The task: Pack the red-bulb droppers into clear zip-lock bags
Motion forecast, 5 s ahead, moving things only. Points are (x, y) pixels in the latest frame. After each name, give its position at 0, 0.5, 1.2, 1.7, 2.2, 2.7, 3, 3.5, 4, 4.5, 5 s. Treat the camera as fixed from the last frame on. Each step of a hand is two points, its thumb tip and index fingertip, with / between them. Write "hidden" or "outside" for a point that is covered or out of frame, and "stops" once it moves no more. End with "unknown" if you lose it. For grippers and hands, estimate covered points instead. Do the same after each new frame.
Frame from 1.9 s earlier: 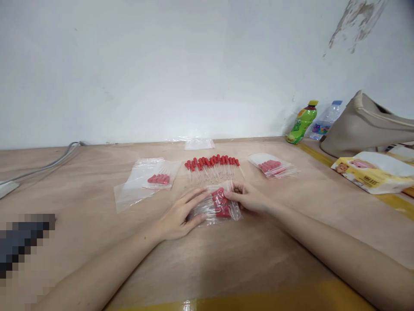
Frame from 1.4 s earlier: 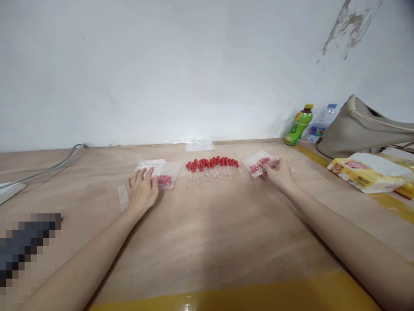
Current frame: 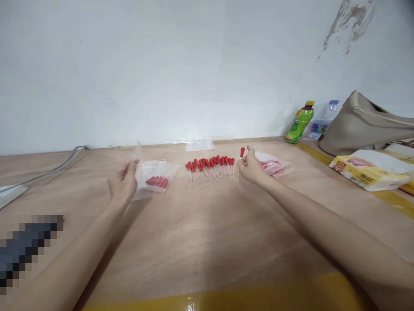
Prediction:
clear zip-lock bag: (136, 168) (191, 201) (195, 205) (193, 204) (197, 205) (202, 204) (204, 203) (208, 199) (209, 201) stops
red-bulb dropper: (241, 162) (239, 181) (232, 183) (218, 194) (218, 201) (211, 205) (209, 205) (213, 201) (211, 206) stops
red-bulb dropper: hidden hidden hidden hidden hidden hidden hidden hidden (230, 166) (230, 166) (235, 158)
left hand: (134, 165)/(136, 162) (189, 193)/(189, 181) (205, 212)/(211, 195) (204, 210)/(211, 193) (199, 217)/(208, 204) (203, 219)/(212, 200) (204, 219)/(206, 200) (201, 218)/(207, 197) (201, 218)/(205, 204) (198, 215)/(201, 211) (198, 217)/(208, 204)
right hand: (238, 164)/(246, 146) (237, 180)/(243, 169) (229, 180)/(240, 174) (226, 194)/(229, 189) (223, 204)/(225, 198) (220, 205)/(224, 204) (221, 198)/(222, 204) (222, 195)/(228, 197) (228, 189)/(231, 188) (230, 166)/(234, 156) (231, 159)/(232, 159)

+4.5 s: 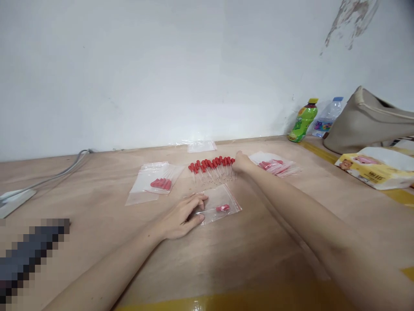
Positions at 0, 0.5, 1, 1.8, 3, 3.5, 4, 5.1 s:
red-bulb dropper: (233, 165) (237, 158) (249, 176) (223, 201) (216, 206) (217, 207) (217, 208) hidden
red-bulb dropper: (234, 167) (234, 167) (234, 167) (234, 167) (246, 173) (237, 189) (226, 197) (215, 204)
left hand: (202, 216)/(205, 212) (202, 218)/(211, 205) (202, 217)/(210, 198) (205, 219)/(212, 199) (205, 220)/(212, 201) (205, 220)/(212, 200) (205, 220)/(212, 199) (206, 221)/(214, 203)
right hand: (233, 166)/(236, 156) (234, 159)/(235, 159) (249, 174)/(256, 168) (233, 200)/(232, 198) (242, 171)/(250, 159) (244, 178)/(247, 179) (234, 194)/(235, 193) (231, 163)/(231, 149)

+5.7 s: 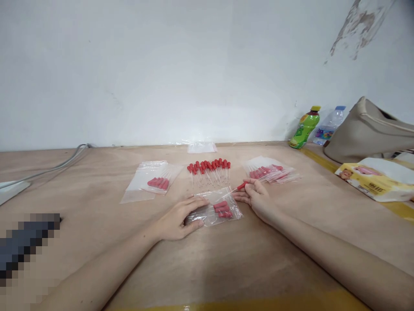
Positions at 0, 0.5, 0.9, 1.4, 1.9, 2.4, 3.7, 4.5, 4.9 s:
clear zip-lock bag: (214, 207) (213, 208) (213, 209) (214, 208) (213, 208) (217, 211) (215, 209) (216, 211) (233, 180)
red-bulb dropper: (235, 190) (217, 202) (215, 201) (213, 202) (213, 202) (217, 204) hidden hidden hidden
red-bulb dropper: (229, 170) (229, 170) (229, 170) (229, 170) (237, 164) (246, 184) (221, 197) (214, 200) (235, 170)
left hand: (203, 223)/(212, 203) (202, 222)/(209, 198) (203, 222)/(210, 197) (203, 223)/(212, 202) (203, 224)/(212, 204) (205, 227)/(216, 206) (205, 225)/(215, 202) (205, 225)/(215, 202) (202, 212)/(207, 191)
right hand: (242, 183)/(245, 181) (229, 194)/(230, 194) (225, 200)/(225, 200) (232, 174)/(233, 171) (230, 167)/(235, 155) (244, 181)/(253, 174) (231, 194)/(228, 193) (227, 194)/(227, 196) (250, 170)/(254, 174)

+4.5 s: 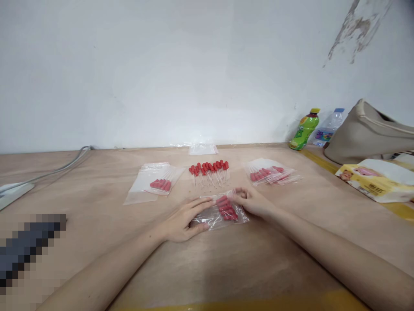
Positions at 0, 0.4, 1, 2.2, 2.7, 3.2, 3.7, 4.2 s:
clear zip-lock bag: (219, 211) (235, 181) (255, 173) stops
clear zip-lock bag: (140, 187) (140, 187) (140, 187) (125, 167) (201, 214) (208, 210) stops
red-bulb dropper: (217, 201) (237, 171) hidden hidden hidden hidden hidden hidden
red-bulb dropper: hidden hidden (227, 170) (225, 171) (241, 178) (240, 188) (241, 188) (228, 206)
left hand: (207, 226)/(217, 203) (204, 213)/(209, 192) (181, 187)/(182, 181) (115, 167)/(104, 160) (200, 197)/(198, 188) (211, 230)/(219, 208) unknown
right hand: (229, 196)/(229, 197) (252, 171)/(255, 176) (259, 172)/(274, 166) (223, 172)/(224, 165) (241, 175)/(246, 162) (239, 185)/(248, 176) (241, 184)/(250, 177) (234, 206)/(234, 201)

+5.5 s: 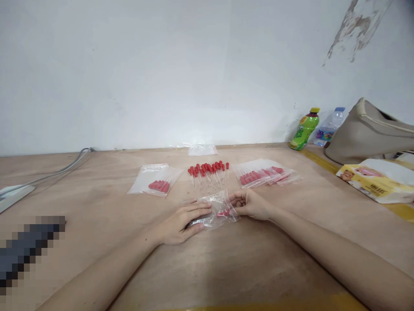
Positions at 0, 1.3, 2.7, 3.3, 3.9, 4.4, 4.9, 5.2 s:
red-bulb dropper: (228, 171) hidden (219, 208) (217, 210) (218, 209) (219, 209) (219, 210) hidden
red-bulb dropper: hidden (223, 171) (223, 171) (224, 171) (247, 183) (243, 193) (234, 203) (220, 204)
left hand: (204, 226)/(215, 211) (203, 222)/(214, 208) (204, 224)/(212, 204) (203, 220)/(214, 205) (203, 222)/(213, 205) (203, 222)/(212, 205) stops

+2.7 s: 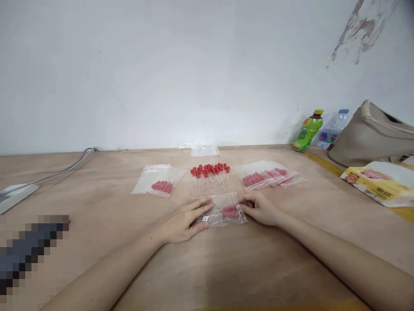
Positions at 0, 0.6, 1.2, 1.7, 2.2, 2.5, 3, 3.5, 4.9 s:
red-bulb dropper: (226, 172) (227, 172) (251, 184) (248, 194) (238, 204) (224, 205) (220, 208) stops
red-bulb dropper: (228, 175) (228, 175) (228, 175) (228, 175) (228, 175) (228, 175) (228, 175) (227, 168) (240, 198)
right hand: (237, 207)/(236, 210) (227, 169)/(228, 170) (257, 169)/(259, 167) (256, 185)/(256, 184) (245, 204)/(246, 201) (235, 205)/(232, 205) (236, 176)/(235, 174) (226, 166)/(228, 166) (244, 199)/(246, 195)

